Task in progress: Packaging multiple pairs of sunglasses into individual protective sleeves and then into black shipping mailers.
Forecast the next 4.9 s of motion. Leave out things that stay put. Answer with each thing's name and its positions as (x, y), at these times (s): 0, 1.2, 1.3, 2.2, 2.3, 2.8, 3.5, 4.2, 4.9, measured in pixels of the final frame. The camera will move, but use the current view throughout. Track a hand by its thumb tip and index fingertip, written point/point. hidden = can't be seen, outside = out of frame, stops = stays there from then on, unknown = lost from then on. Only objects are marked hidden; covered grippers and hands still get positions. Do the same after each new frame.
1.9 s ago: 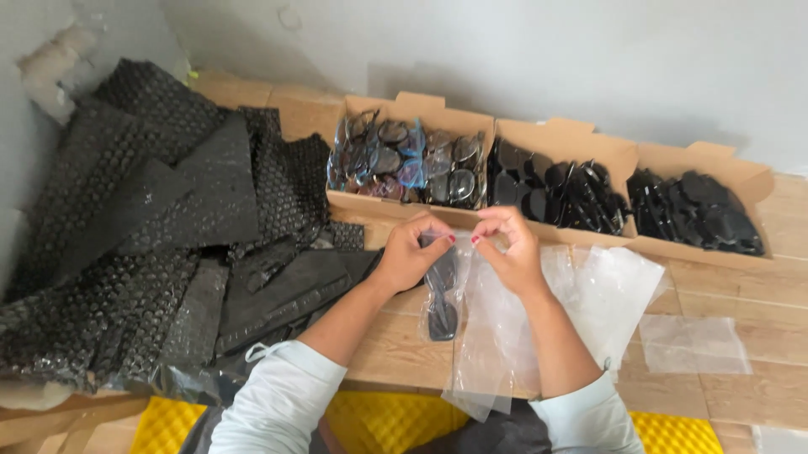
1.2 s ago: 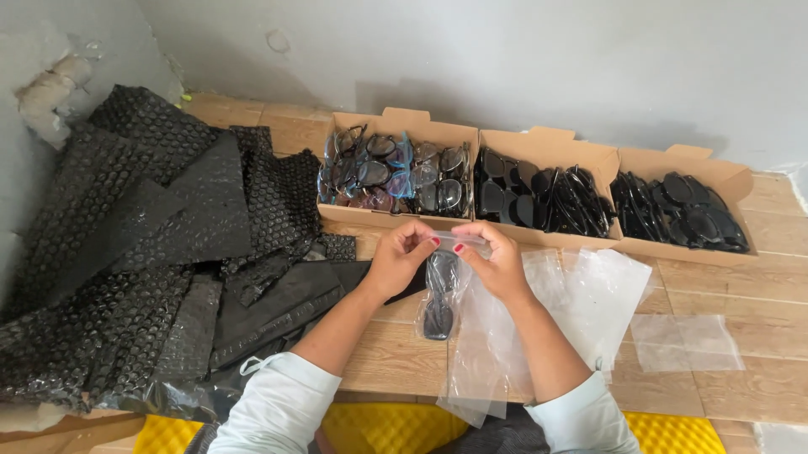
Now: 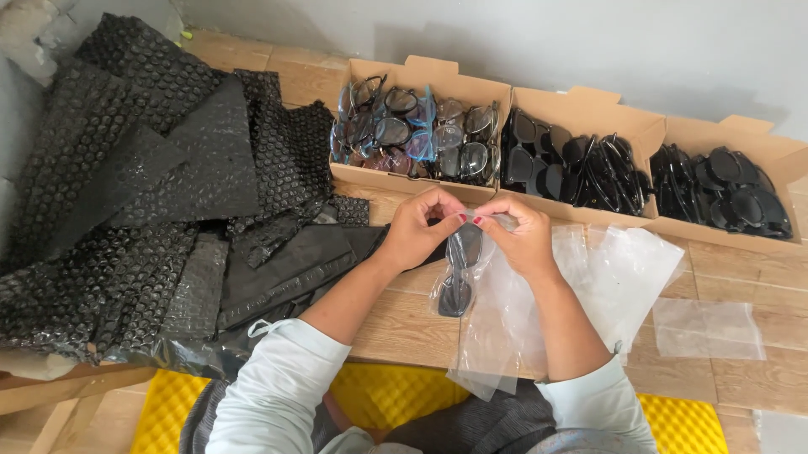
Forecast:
sunglasses in clear plastic sleeve: (458, 266) (455, 272) (455, 272) (455, 275) (455, 275) (455, 278) (458, 263) (485, 225) (477, 205)
left hand: (466, 220)/(464, 210) (460, 221)/(463, 208) (462, 221)/(464, 212) (466, 227)/(467, 225) (466, 228)/(466, 227) (469, 228)/(465, 228) (452, 213)/(452, 212) (483, 259)/(481, 202) (432, 190)/(441, 183)
right hand: (473, 219)/(474, 213) (473, 218)/(481, 202) (473, 218)/(483, 201) (476, 223)/(482, 213) (476, 223)/(484, 214) (476, 225)/(484, 215) (508, 207)/(518, 194) (512, 184)/(502, 188) (554, 179)/(529, 178)

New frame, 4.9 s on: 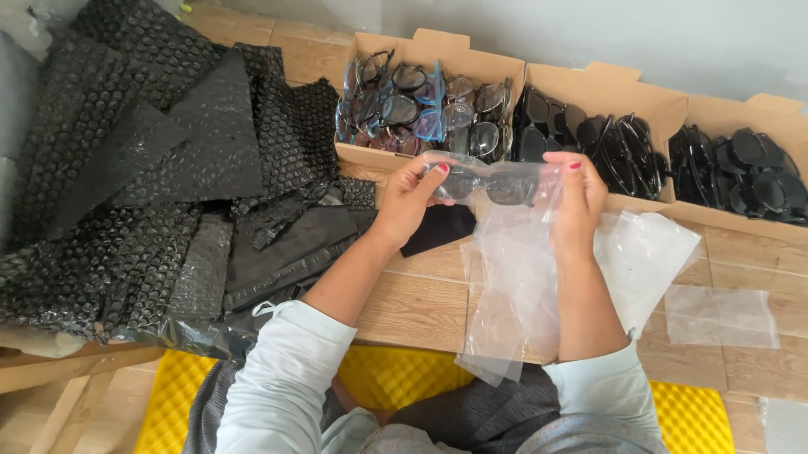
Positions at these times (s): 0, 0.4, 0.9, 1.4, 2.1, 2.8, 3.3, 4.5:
sunglasses in clear plastic sleeve: (490, 185) (485, 191) (483, 189) (499, 205) (516, 228) (572, 204) (629, 210) (435, 330)
black cleaning cloth: (437, 227) (437, 227) (437, 227) (437, 227) (437, 227) (437, 227) hidden (497, 302)
stack of clear plastic sleeves: (593, 280) (593, 280) (593, 280) (593, 280) (593, 280) (626, 308) (607, 326) (631, 327)
left hand: (444, 169)/(453, 162) (431, 155)/(454, 166) (426, 158)/(428, 190) (424, 154)/(448, 191) (464, 246)/(478, 215) (528, 216)/(538, 194) (543, 224)/(569, 188) (412, 374)/(397, 349)
right hand: (572, 157)/(546, 157) (547, 163)/(535, 169) (554, 161)/(541, 169) (568, 159)/(554, 166) (742, 170)/(690, 146) (513, 313)/(507, 295) (418, 286)/(420, 272) (509, 266)/(509, 245)

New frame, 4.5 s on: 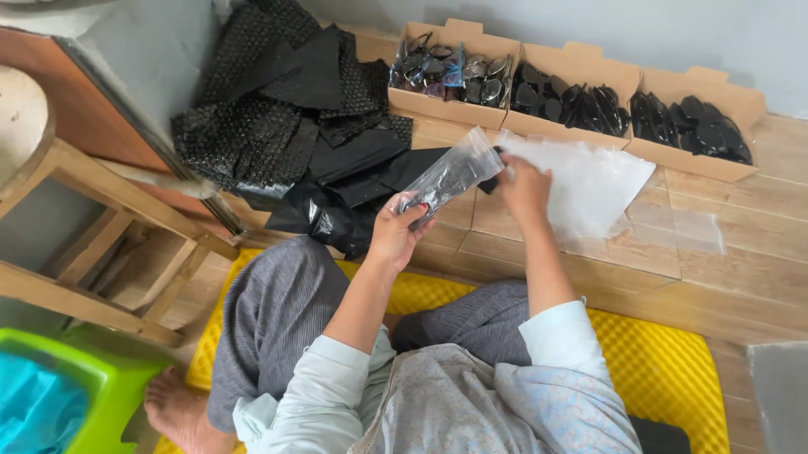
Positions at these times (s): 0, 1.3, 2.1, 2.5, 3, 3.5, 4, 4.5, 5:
sunglasses in clear plastic sleeve: (444, 180) (439, 187) (449, 186) (437, 165) (394, 166) (358, 165) stops
black bubble wrap sheet: hidden hidden hidden hidden (238, 144) (238, 144) (209, 108) (396, 130) (407, 185)
stack of black shipping mailers: (353, 183) (353, 183) (367, 190) (344, 186) (330, 197) stops
left hand: (427, 206)/(418, 194) (399, 179)/(411, 176) (413, 208)/(412, 205) (392, 184)/(378, 172) (362, 175)/(344, 152) (347, 176)/(334, 160) (316, 156)/(313, 146) (373, 171)/(347, 142) (389, 191)/(391, 156)
right hand: (501, 169)/(502, 157) (468, 169)/(467, 167) (469, 173)/(466, 174) (460, 151)/(457, 152) (425, 151)/(422, 150) (311, 128)/(308, 120) (250, 64)/(244, 62) (433, 89)/(435, 71) (501, 173)/(505, 162)

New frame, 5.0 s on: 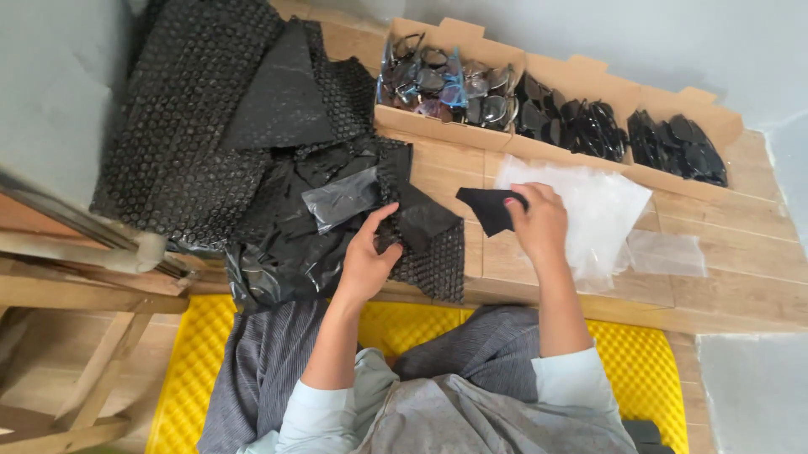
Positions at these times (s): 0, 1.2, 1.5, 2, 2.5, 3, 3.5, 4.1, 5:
sunglasses in clear plastic sleeve: (342, 199) (342, 199) (342, 199) (342, 199) (342, 199) (351, 195) (403, 185) (456, 245) (460, 258)
black cleaning cloth: (491, 208) (532, 171) (564, 203) stops
black bubble wrap sheet: (423, 237) (438, 223) (452, 229) (466, 208) (450, 214) stops
left hand: (402, 245)/(400, 200) (408, 229)/(413, 204) (428, 231)/(422, 197) (428, 243)/(422, 201) (423, 248)/(423, 217) (415, 250)/(418, 225) (412, 245)/(407, 214) (424, 248)/(415, 218) (430, 251)/(443, 229)
right hand: (509, 201)/(513, 188) (559, 174)/(563, 176) (507, 209)/(505, 199) (508, 183)/(512, 157) (444, 198)/(451, 177) (374, 181)/(370, 172) (442, 167)/(440, 168) (496, 240)/(491, 224) (505, 235)/(494, 238)

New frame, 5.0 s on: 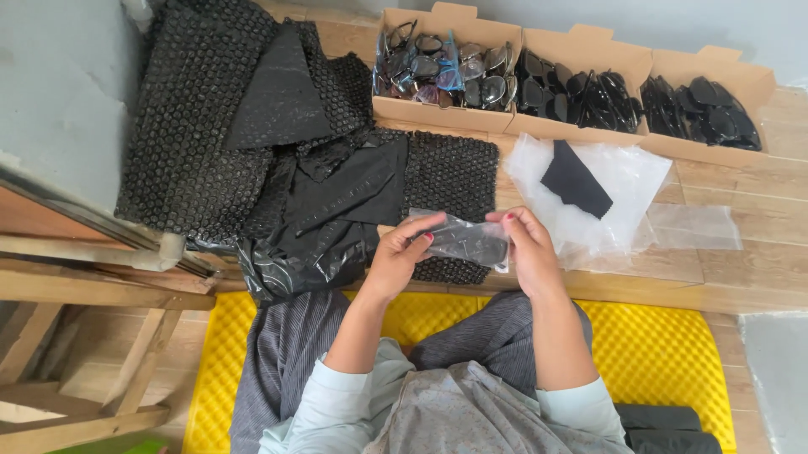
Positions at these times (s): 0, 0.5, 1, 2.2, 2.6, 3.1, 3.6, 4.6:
sunglasses in clear plastic sleeve: (461, 240) (459, 231) (462, 224) (458, 229) (446, 229) (446, 226) (448, 226) hidden
left hand: (429, 234)/(441, 212) (429, 241)/(421, 200) (439, 245)/(427, 201) (437, 260)/(440, 225) (407, 245)/(405, 201) (405, 274)/(434, 260) (425, 258)/(429, 256) (430, 216)/(430, 212)
right hand: (506, 214)/(495, 218) (519, 213)/(531, 201) (527, 198)/(521, 208) (514, 220)/(514, 200) (485, 229)/(490, 213) (484, 231)/(488, 213) (484, 232)/(487, 218) (494, 225)/(496, 227)

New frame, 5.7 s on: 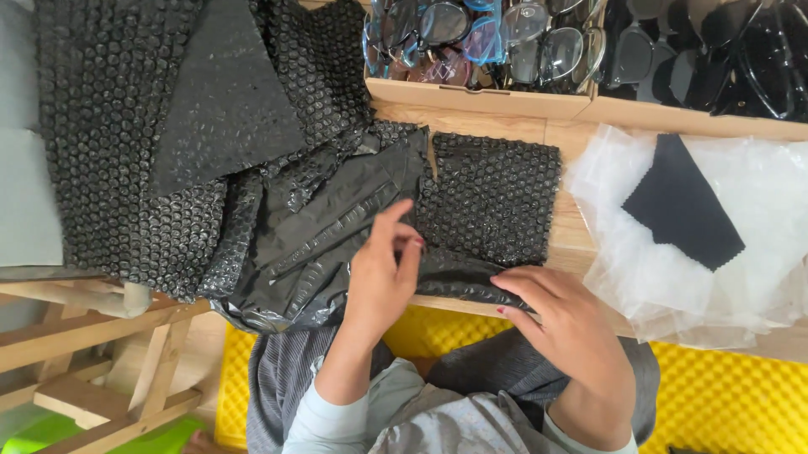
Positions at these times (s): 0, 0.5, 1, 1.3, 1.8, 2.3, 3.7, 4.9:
black bubble wrap sheet: (486, 227) (483, 229) (484, 224) (490, 221) (489, 228) (484, 233) (495, 193) (515, 197)
left hand: (414, 243)/(409, 206) (423, 297)/(435, 276) (422, 271)/(420, 226) (422, 250)/(410, 208) (434, 246)/(422, 207) (409, 298)/(431, 293) (465, 214)/(465, 184) (464, 205)/(463, 187)
right hand: (500, 307)/(495, 283) (518, 303)/(512, 279) (548, 277)/(557, 231) (538, 272)/(560, 224) (485, 309)/(479, 264) (492, 282)/(483, 252) (533, 208)/(537, 165) (543, 196)/(550, 189)

